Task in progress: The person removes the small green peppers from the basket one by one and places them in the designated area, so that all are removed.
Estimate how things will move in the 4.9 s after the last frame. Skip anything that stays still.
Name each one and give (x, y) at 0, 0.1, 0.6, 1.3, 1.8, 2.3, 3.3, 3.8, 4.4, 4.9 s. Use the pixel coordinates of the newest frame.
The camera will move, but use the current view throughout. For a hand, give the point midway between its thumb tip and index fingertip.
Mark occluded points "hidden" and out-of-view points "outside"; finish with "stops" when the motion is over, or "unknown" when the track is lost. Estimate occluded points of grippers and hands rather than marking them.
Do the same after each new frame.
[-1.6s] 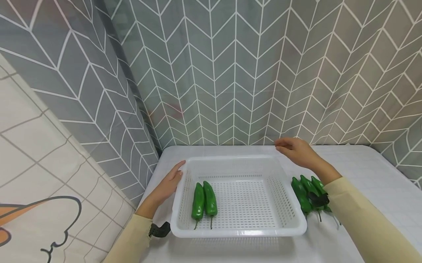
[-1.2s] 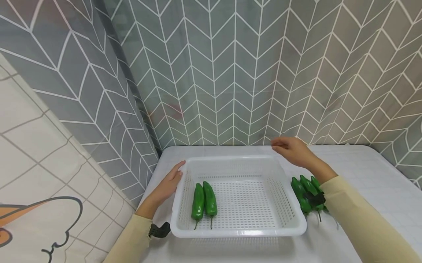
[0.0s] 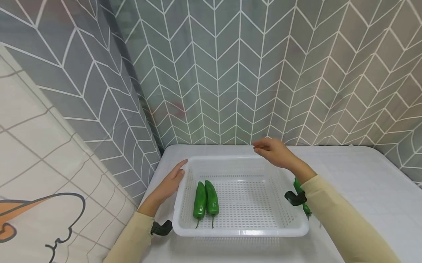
right hand: (254, 148) (253, 149) (246, 151) (234, 155) (227, 159) (223, 162) (214, 182) (212, 190) (210, 193) (210, 192)

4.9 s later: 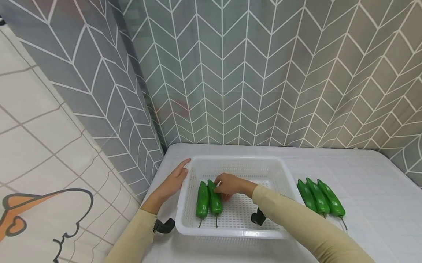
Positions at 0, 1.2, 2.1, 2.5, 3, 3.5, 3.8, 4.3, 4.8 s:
green pepper: (215, 198) (220, 189) (229, 181) (235, 180) (243, 178) (249, 177) (253, 176) (256, 172) (263, 168)
right hand: (212, 192) (217, 183) (227, 174) (234, 172) (241, 170) (248, 169) (251, 167) (256, 162) (263, 159)

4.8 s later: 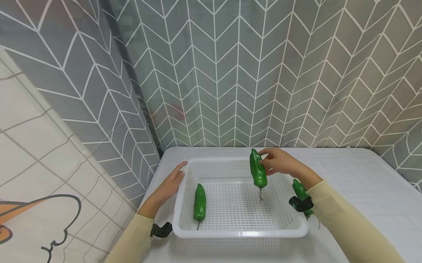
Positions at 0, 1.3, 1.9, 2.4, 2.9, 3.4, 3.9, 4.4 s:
green pepper: (258, 169) (272, 167) (280, 169) (284, 170) (291, 171) (297, 172) (303, 175) (310, 178)
right hand: (258, 160) (274, 158) (281, 159) (286, 161) (293, 162) (300, 164) (307, 166) (314, 169)

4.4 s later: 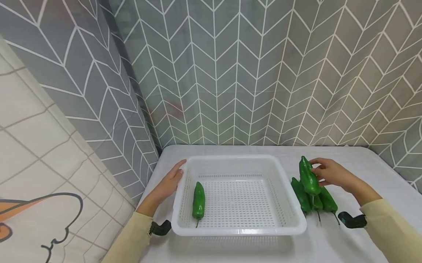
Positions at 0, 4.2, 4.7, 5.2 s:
green pepper: (309, 177) hidden (333, 193) (333, 193)

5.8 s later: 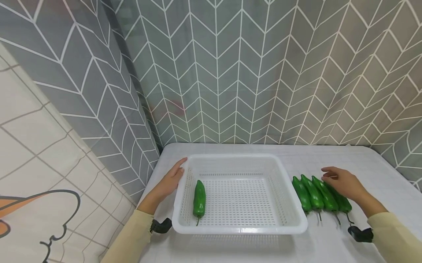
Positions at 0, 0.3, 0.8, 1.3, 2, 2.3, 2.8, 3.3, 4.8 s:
right hand: (325, 175) (320, 174) (316, 167) (310, 159) (298, 150) (294, 147) (285, 144) (273, 142) (240, 150)

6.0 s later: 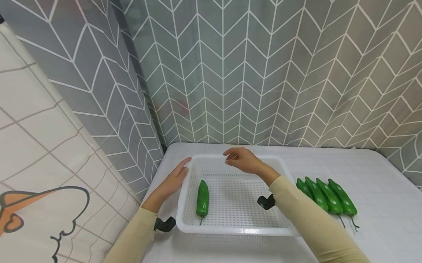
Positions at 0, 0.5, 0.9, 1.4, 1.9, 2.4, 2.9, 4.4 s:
green pepper: (203, 199) (203, 199) (203, 199) (203, 199) (203, 199) (203, 199) (203, 199) (208, 190)
right hand: (223, 160) (216, 168) (214, 171) (209, 179) (203, 183) (203, 187) (201, 190) (204, 179)

